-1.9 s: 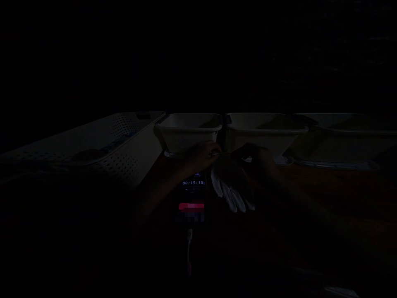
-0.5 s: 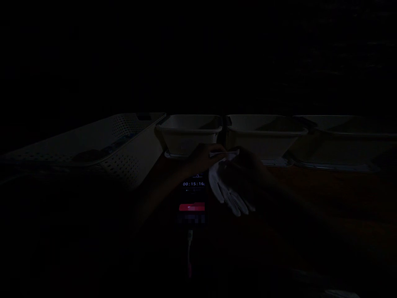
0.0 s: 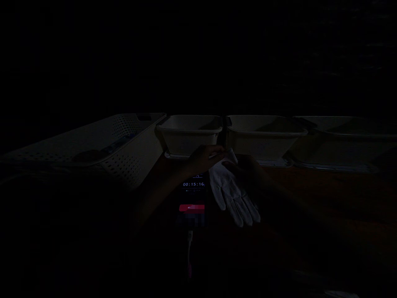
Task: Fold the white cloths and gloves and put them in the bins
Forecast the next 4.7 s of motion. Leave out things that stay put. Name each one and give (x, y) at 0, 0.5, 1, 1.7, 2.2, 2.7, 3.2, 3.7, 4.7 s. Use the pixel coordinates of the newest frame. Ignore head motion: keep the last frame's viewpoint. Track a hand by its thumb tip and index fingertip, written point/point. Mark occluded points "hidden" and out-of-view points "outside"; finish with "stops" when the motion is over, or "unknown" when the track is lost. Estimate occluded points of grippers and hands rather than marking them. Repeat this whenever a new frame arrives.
white glove: (231, 188) (226, 157) (235, 158) (234, 160) (232, 160) (235, 165) (232, 173) (228, 168) (233, 159)
left hand: (227, 155)/(227, 156) (214, 137)/(214, 141) (223, 148)/(221, 145) (224, 149)/(221, 147) (221, 148)/(215, 155) (231, 157)/(231, 154) (234, 159)/(235, 160) (221, 147)/(218, 152) (223, 149)/(217, 151)
right hand: (225, 164)/(227, 168) (235, 158)/(236, 162) (243, 158)/(242, 160) (244, 162)/(242, 161) (251, 156)/(251, 152) (238, 167)/(234, 149) (237, 166)/(237, 170) (248, 159)/(247, 161) (246, 164)/(242, 163)

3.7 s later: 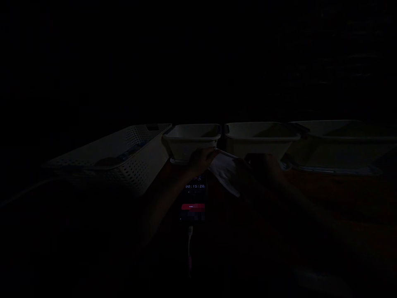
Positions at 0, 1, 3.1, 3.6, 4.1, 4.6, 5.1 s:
white glove: (227, 171) (232, 163) (227, 185) (230, 187) (233, 189) (235, 187) (237, 181)
left hand: (219, 152)/(217, 157) (221, 154)/(217, 156) (220, 170)/(223, 169) (218, 180)/(222, 174) (221, 180)/(220, 175) (223, 175)/(223, 175) (219, 174)/(223, 168)

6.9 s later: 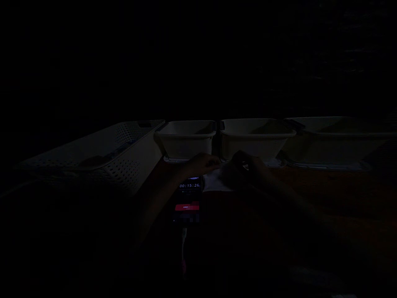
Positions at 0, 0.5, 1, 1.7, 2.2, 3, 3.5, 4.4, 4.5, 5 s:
white glove: (225, 178) (225, 180) (227, 184) (229, 178) (230, 179) (230, 172) stops
left hand: (221, 167)/(222, 167) (222, 167)/(224, 166) (224, 168)/(225, 168) (220, 168)/(220, 169) (221, 168)/(221, 169) (215, 163)/(215, 162) (214, 163)/(214, 162) (216, 166)/(216, 163) stops
right hand: (236, 168)/(235, 165) (235, 168)/(233, 163) (235, 169)/(233, 169) (244, 161)/(237, 161) (245, 161)/(237, 159) (245, 162)/(241, 160) (250, 160)/(242, 159) (242, 166)/(241, 161) (241, 165)/(240, 162) (243, 170)/(245, 170)

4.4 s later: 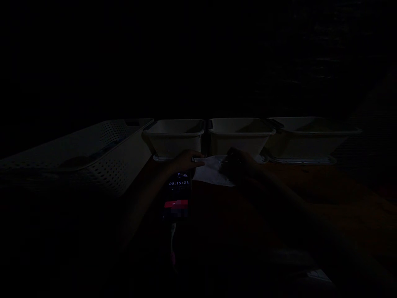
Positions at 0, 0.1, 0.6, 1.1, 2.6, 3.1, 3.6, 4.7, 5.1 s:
right hand: (229, 163)/(228, 159) (228, 163)/(227, 160) (230, 168)/(232, 167) unknown

